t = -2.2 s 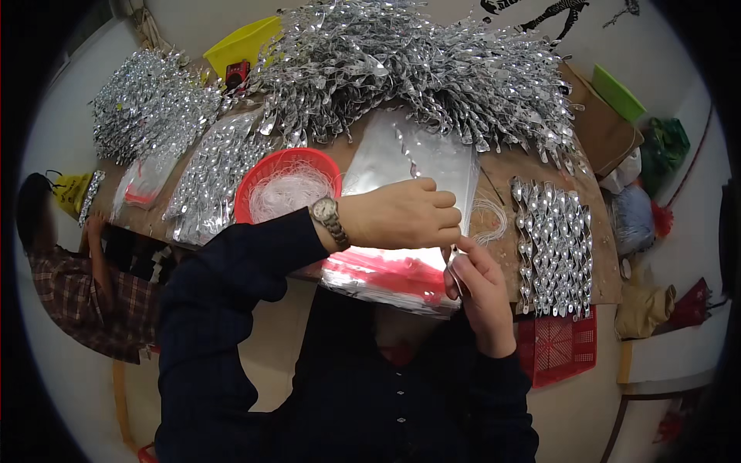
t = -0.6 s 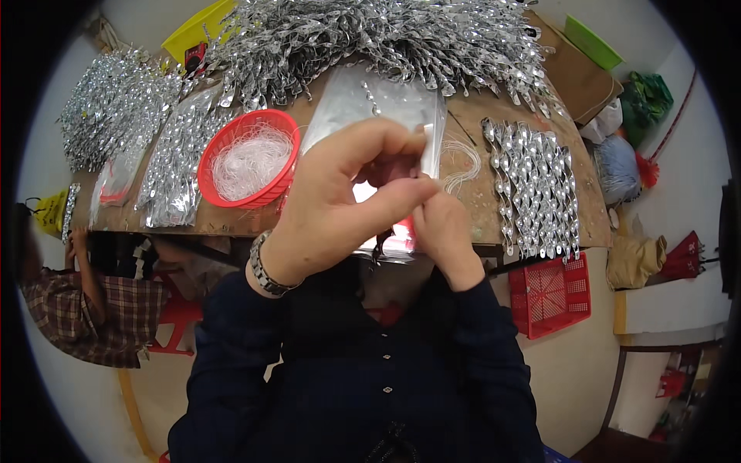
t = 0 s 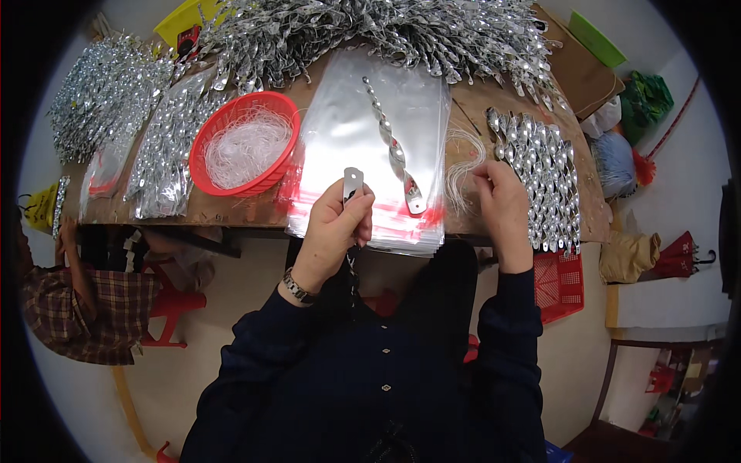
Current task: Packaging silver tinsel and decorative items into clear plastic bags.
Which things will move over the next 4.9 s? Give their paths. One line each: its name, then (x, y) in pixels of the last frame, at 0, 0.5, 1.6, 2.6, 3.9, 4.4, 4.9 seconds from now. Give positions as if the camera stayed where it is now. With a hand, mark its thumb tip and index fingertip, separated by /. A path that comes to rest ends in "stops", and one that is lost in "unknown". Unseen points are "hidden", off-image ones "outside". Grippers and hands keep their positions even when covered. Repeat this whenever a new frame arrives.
twisted silver strip: (352, 237) (359, 243) (372, 250) (396, 256) (409, 262) (398, 248) (393, 252)
thin white string: hidden hidden hidden (470, 197) (456, 218) (442, 222) (439, 237)
left hand: (368, 195)/(369, 201) (380, 206)/(382, 212) (397, 211)/(406, 210) (426, 230)/(432, 231) (449, 222)/(445, 230) (437, 221)/(432, 233) (434, 230)/(428, 243)
right hand: (481, 177)/(483, 172) (467, 171)/(477, 172) (478, 212)/(485, 213) (475, 196)/(483, 196) (476, 208)/(466, 200) (459, 233)/(459, 205) (445, 239)/(445, 237)

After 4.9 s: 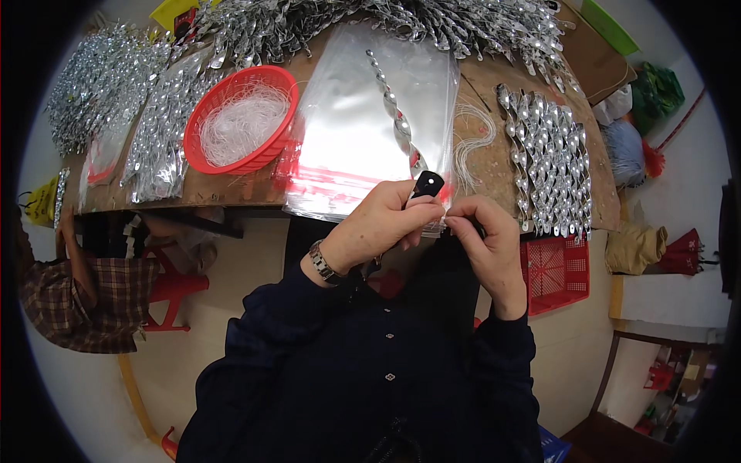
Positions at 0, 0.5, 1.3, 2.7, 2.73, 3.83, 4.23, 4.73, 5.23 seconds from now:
twisted silver strip: (397, 231) (405, 237) (410, 241) (430, 248) (429, 248) (436, 275) (396, 159) (385, 137) (376, 137)
thin white string: (446, 216) (458, 213) (458, 201) (459, 214) (458, 214) hidden hidden (405, 204) (417, 235)
left hand: (441, 208)/(435, 222) (423, 194)/(438, 197) (437, 212)/(448, 198) (448, 242)/(457, 218) (447, 243)/(456, 221) (510, 296)/(519, 281) (464, 256)/(470, 243) (382, 174)/(380, 177) (363, 156)/(371, 164)
right hand: (453, 219)/(452, 217) (467, 215)/(471, 219) (465, 217)/(472, 220) (470, 214)/(473, 206) (469, 215)/(471, 207) (531, 294)/(545, 286) (473, 267)/(493, 267) (429, 228)/(426, 213) (448, 268)/(438, 263)

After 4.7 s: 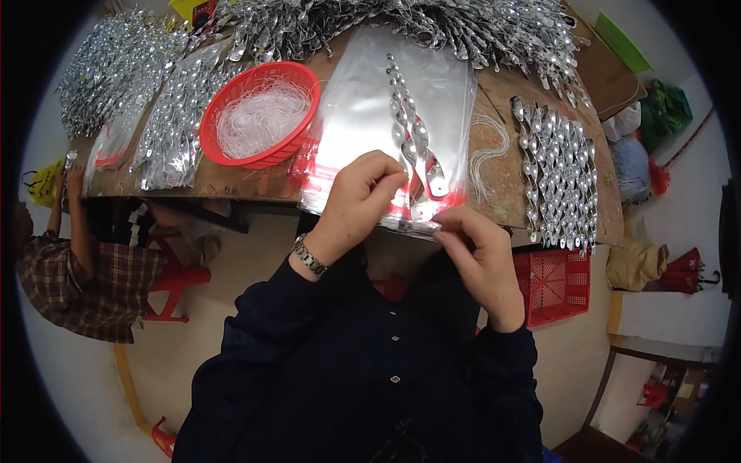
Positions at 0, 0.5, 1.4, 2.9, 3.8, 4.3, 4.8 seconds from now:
twisted silver strip: (405, 141) (396, 141) (388, 135) stops
thin white string: (421, 208) (431, 240) (449, 245) (430, 207) (427, 199) (425, 200) (421, 202)
left hand: (400, 177)/(398, 181) (381, 158)/(390, 167) (378, 158)/(385, 167) (419, 209)/(422, 207) (417, 191)/(424, 191) (415, 190)/(423, 190) unknown
right hand: (442, 233)/(441, 219) (459, 273)/(450, 268) (469, 244)/(471, 241) (437, 200)/(432, 199) (428, 209)/(426, 208) (422, 212)/(425, 213) (421, 215)/(425, 213)

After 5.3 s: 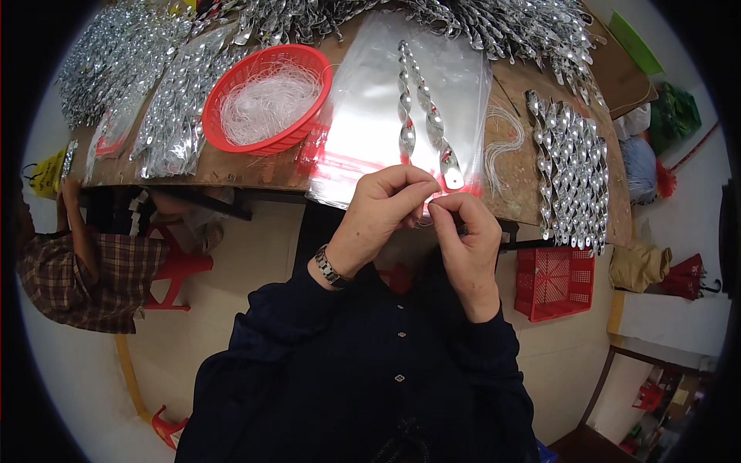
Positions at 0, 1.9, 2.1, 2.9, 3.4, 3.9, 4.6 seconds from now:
thin white string: (435, 196) (459, 175) (457, 172) (448, 185) stops
left hand: (428, 186)/(436, 186) (440, 176)/(442, 174) (441, 179)/(444, 178) (434, 185)/(439, 177) (437, 188)/(443, 183) (436, 182)/(443, 186) (436, 192)/(444, 198)
right hand: (436, 209)/(440, 207) (494, 180)/(490, 183) (499, 182)/(494, 185) (455, 203)/(456, 196) unknown

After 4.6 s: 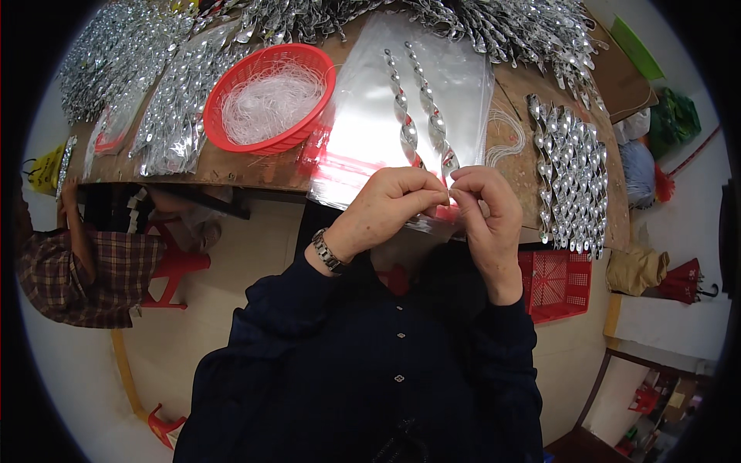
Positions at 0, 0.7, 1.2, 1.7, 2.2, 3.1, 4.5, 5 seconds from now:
thin white string: (449, 192) (448, 189) (449, 194) (446, 187) (446, 187) (447, 185) (460, 189) (464, 191)
left hand: (438, 195)/(446, 201) (438, 194)/(443, 203) (438, 189)/(444, 193) (437, 190)/(443, 193) (437, 193)/(441, 193) (436, 192)/(439, 191) (441, 193)/(444, 193) (432, 189)/(436, 188)
right hand: (458, 192)/(459, 189) (457, 188)/(455, 184) (459, 200)/(460, 193) (455, 194)/(455, 189) (454, 194)/(456, 192) (455, 192)/(458, 188) (482, 182)/(477, 182) (508, 180)/(507, 177)

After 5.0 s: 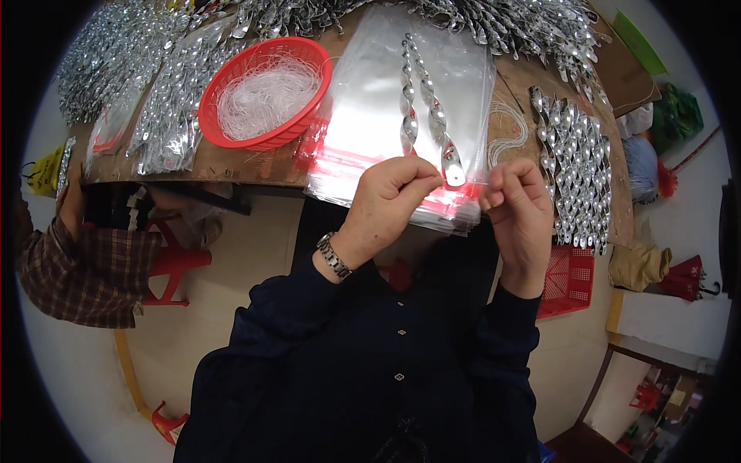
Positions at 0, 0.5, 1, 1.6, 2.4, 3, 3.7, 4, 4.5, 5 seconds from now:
twisted silver strip: (410, 116) (406, 115) (401, 114) (401, 110) (493, 118) (541, 221) (607, 202) (606, 181) (612, 192) (612, 192)
thin white string: (465, 185) (453, 186) (468, 177) (463, 174) (463, 212) (469, 301) hidden hidden hidden hidden
right hand: (511, 174)/(509, 170) (468, 187)/(468, 178) (520, 168)/(519, 171) (518, 171)/(517, 172) (502, 191)/(502, 168) (560, 199)/(565, 176) (601, 201)/(603, 207) (586, 174)/(592, 182) (579, 163)/(586, 162) (444, 170)/(464, 167)

